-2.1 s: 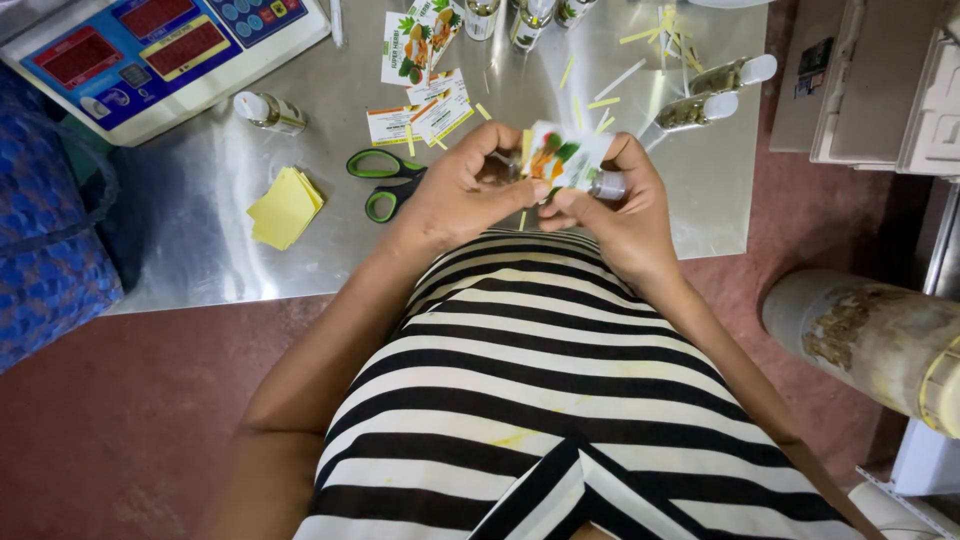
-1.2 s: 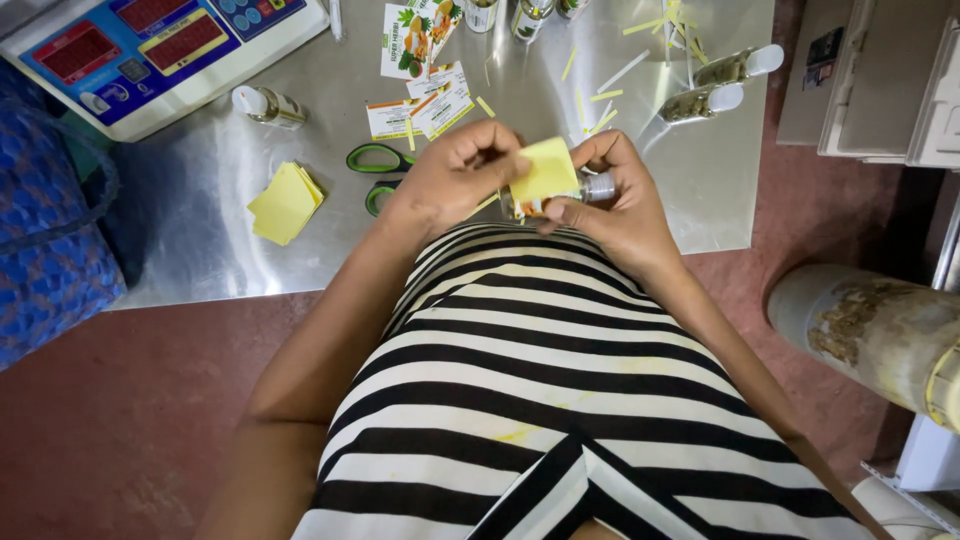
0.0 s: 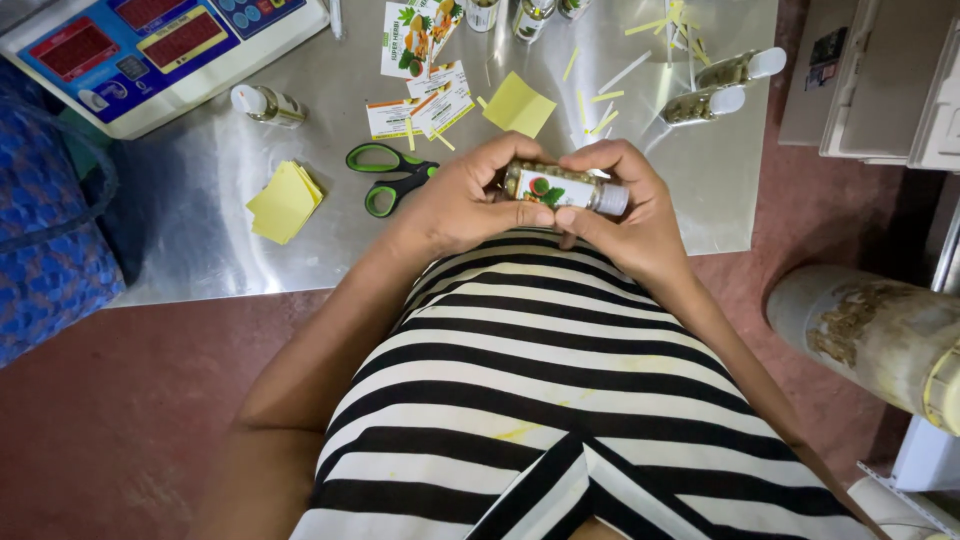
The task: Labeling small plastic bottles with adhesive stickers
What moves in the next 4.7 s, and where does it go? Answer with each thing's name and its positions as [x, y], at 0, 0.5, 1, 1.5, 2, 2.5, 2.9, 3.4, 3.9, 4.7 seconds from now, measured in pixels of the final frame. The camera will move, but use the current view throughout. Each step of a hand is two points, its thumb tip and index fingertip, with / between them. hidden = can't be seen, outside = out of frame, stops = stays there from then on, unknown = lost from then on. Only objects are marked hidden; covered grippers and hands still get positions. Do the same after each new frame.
small clear bottle with white cap: [567, 189] [575, 198] [580, 193] [559, 183] [559, 198] [570, 171] [554, 156] [550, 173] [573, 134] [560, 116]
sticker label with herb picture: [554, 191] [563, 208] [556, 199] [573, 210] [553, 197] [562, 184] [558, 173] [556, 188] hidden hidden
left hand: [549, 218]/[548, 173] [560, 229]/[556, 176] [566, 212]/[568, 165] [574, 196]/[559, 167] [530, 144]/[550, 157] [547, 187]/[539, 155] [549, 196]/[539, 162] [539, 198]/[535, 178] [494, 157]/[491, 137] [442, 121]/[412, 99]
right hand: [554, 218]/[570, 166] [563, 223]/[580, 187] [576, 201]/[590, 185] [590, 176]/[581, 178] [589, 167]/[579, 174] [577, 183]/[597, 135] [561, 176]/[574, 124] [590, 127]/[600, 174] [569, 125]/[597, 122] [549, 135]/[583, 98]

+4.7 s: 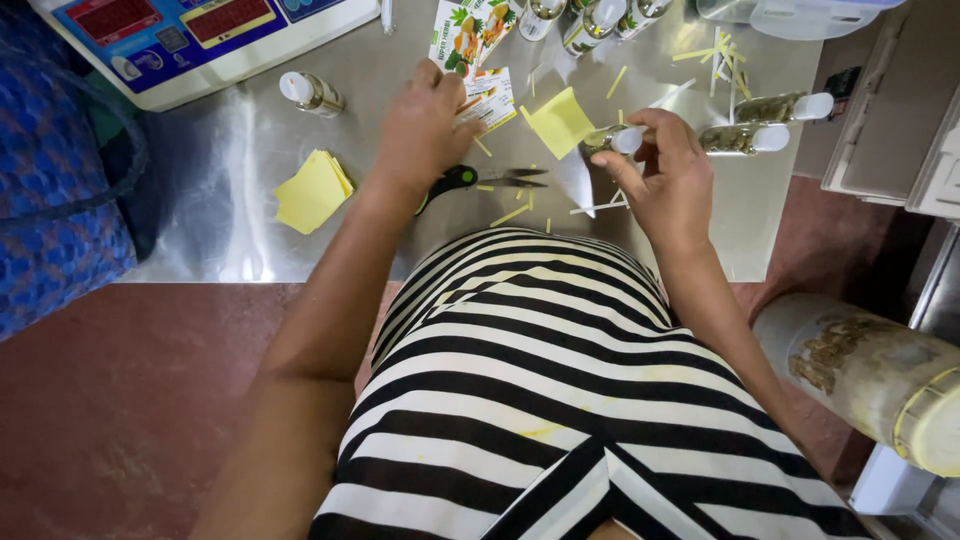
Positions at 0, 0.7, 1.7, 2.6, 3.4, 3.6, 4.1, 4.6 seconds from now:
white text sticker label: [487, 110] [499, 107] [562, 206] [576, 214] [575, 219] stops
left hand: [480, 126]/[453, 101] [485, 126]/[469, 118] [557, 184]/[556, 174] [551, 199]/[553, 192] [553, 205]/[551, 195] [558, 209]/[547, 203] [557, 208]/[537, 201] [555, 199]/[536, 206]
right hand: [594, 157]/[633, 124] [662, 160]/[671, 145] [570, 189]/[579, 184] [561, 196]/[563, 197] [560, 196]/[566, 203] [559, 200]/[564, 205] [559, 200]/[565, 208] [560, 197]/[576, 212]

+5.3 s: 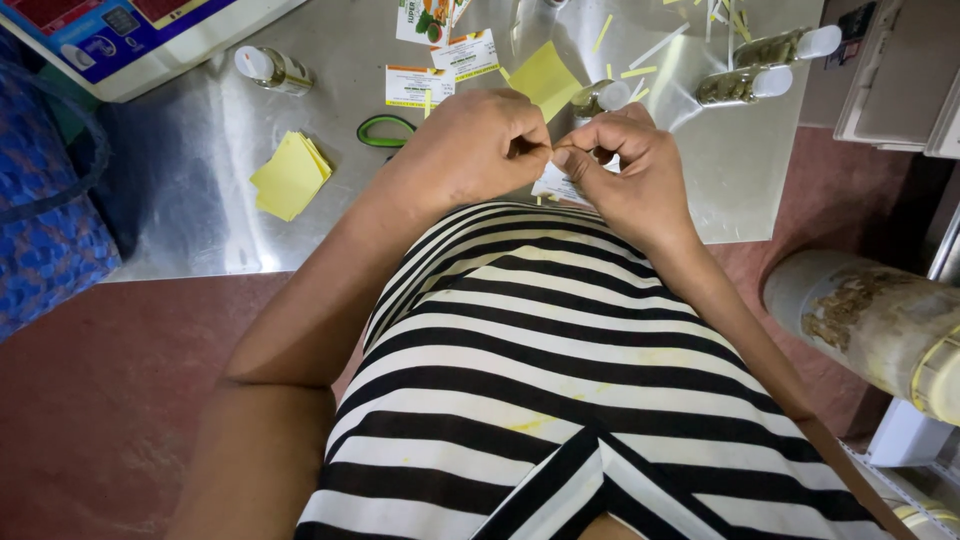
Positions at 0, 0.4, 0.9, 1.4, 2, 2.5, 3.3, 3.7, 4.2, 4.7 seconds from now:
white text sticker label: [562, 180] [561, 180] [559, 178] [560, 174] [557, 172] [558, 164] [576, 159] [562, 174] [590, 150] [587, 133]
left hand: [536, 148]/[528, 155] [535, 148]/[531, 157] [534, 147]/[524, 154] [537, 144]/[526, 151] [532, 143]/[525, 152] [544, 135]/[533, 144] [549, 135]/[546, 153] [539, 139]/[535, 149] [558, 148]/[556, 140] [588, 178]/[576, 115]
right hand: [551, 149]/[557, 164] [549, 151]/[559, 168] [548, 149]/[561, 169] [550, 143]/[556, 158] [549, 142]/[556, 159] [555, 135]/[560, 149] [558, 135]/[563, 144] [574, 147]/[583, 149] [587, 133]/[623, 117] [577, 132]/[633, 117]

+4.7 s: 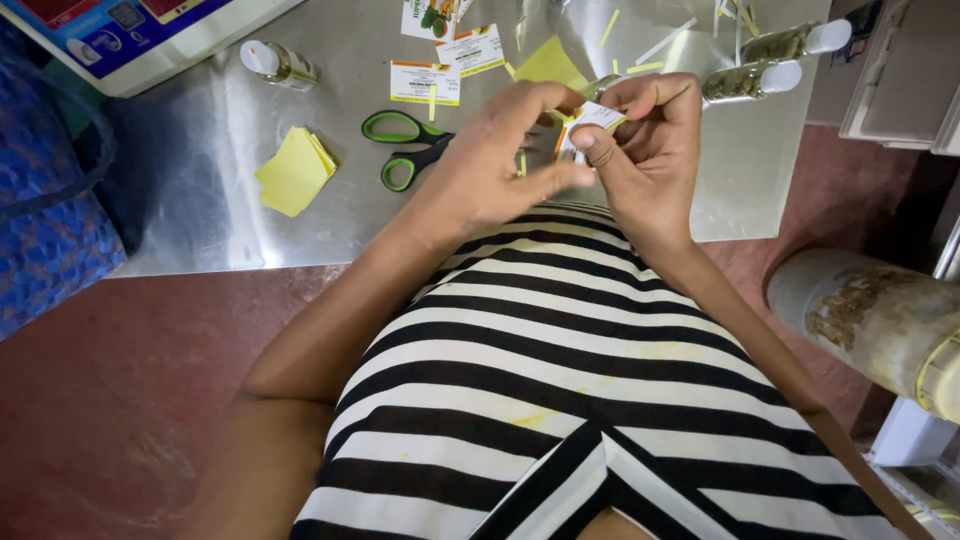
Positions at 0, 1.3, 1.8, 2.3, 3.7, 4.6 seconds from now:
small clear bottle with white cap: [605, 85] [612, 108] [615, 99] [619, 100] stops
white text sticker label: [590, 129] [561, 118] [578, 123] stops
left hand: [591, 174]/[578, 111] [551, 130]/[548, 133] [564, 133]/[562, 138] [562, 129]/[549, 139] stops
right hand: [579, 128]/[636, 113] [612, 119]/[604, 77] [622, 134]/[615, 79] [619, 131]/[606, 74] [621, 133]/[608, 81] [613, 133]/[607, 78]

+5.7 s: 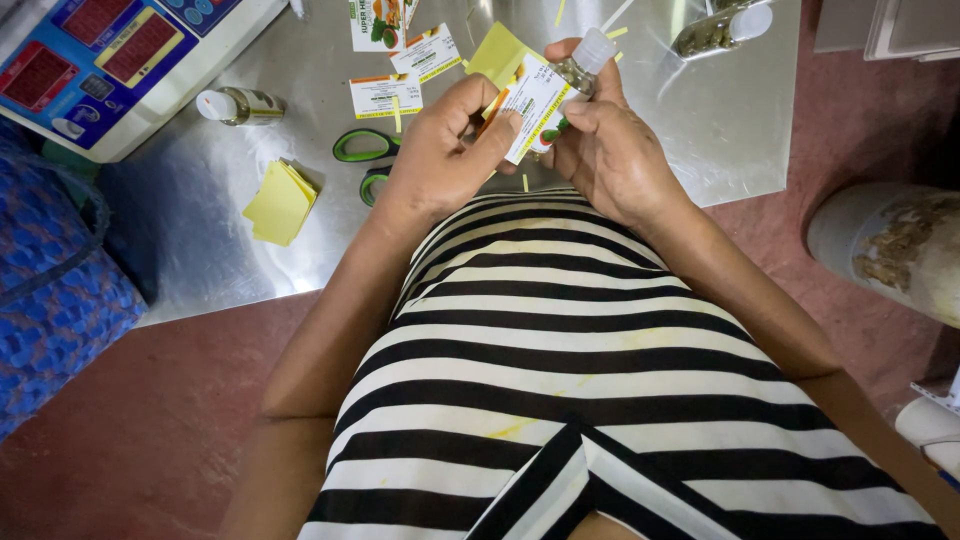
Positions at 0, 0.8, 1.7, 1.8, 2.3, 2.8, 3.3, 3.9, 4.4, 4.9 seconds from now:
left hand: [516, 119]/[499, 133] [516, 119]/[499, 133] [520, 120]/[497, 135] [519, 120]/[496, 135] [523, 118]/[500, 133] [521, 113]/[496, 132] [521, 110]/[497, 126] [524, 110]/[508, 118] [487, 80]/[493, 110] [489, 81]/[489, 102]
right hand: [570, 114]/[552, 59] [565, 109]/[550, 57] [553, 91]/[551, 60] [556, 84]/[549, 59] [565, 79]/[555, 59] [560, 82]/[554, 60] [560, 82]/[556, 57] [542, 99]/[553, 55] stops

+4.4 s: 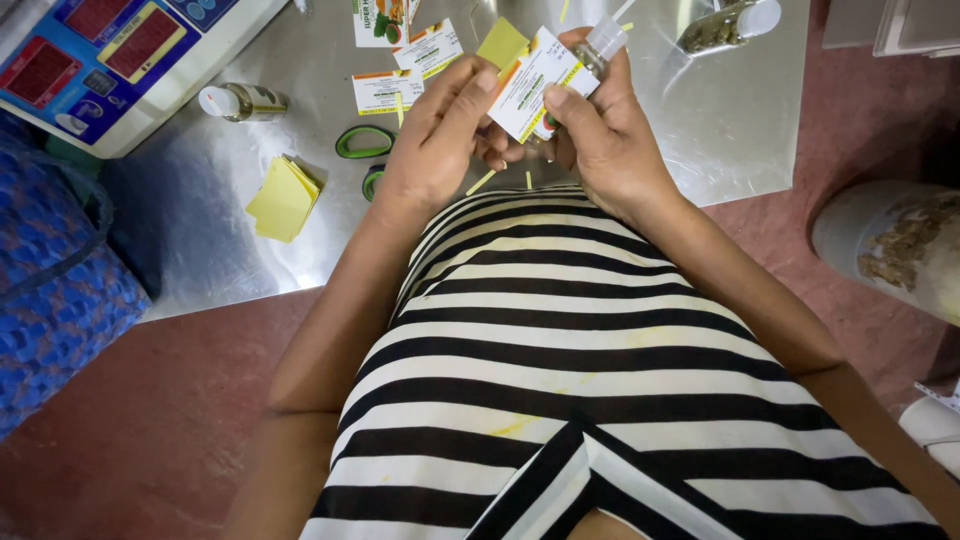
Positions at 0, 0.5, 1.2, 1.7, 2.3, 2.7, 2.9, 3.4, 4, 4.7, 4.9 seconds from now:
small clear bottle with white cap: [583, 66] [583, 66] [579, 74] [581, 72] [584, 70] [588, 73] [592, 71] [604, 69] [623, 59] [644, 43] [642, 31]
sticker label with herb picture: [546, 127] [548, 128] hidden hidden hidden hidden hidden hidden [615, 88] [597, 82] [593, 67]
white text sticker label: [540, 84] [541, 85] [553, 71] [560, 68] [552, 79] [570, 68] [574, 66] [585, 62] [600, 52] [610, 32] [599, 21]
yellow backing paper: hidden hidden [516, 98] [519, 96] [512, 100] [519, 77] [522, 74] [528, 80] [531, 86] [487, 135] [484, 123]
left hand: [492, 75]/[497, 106] [494, 76]/[494, 97] [487, 76]/[484, 101] [484, 77]/[484, 98] [512, 73]/[473, 88] [505, 88]/[502, 68] [511, 87]/[491, 102] [513, 95]/[488, 112] [505, 104]/[482, 119] [491, 163]/[476, 103] [579, 170]/[560, 67]
right hand: [551, 87]/[561, 49] [552, 90]/[560, 52] [550, 92]/[558, 52] [554, 92]/[560, 49] [558, 101]/[570, 39] [559, 99]/[576, 36] [562, 100]/[581, 33] [574, 95]/[598, 32] [575, 89]/[612, 25] [600, 59]/[650, 3] [610, 40]/outside

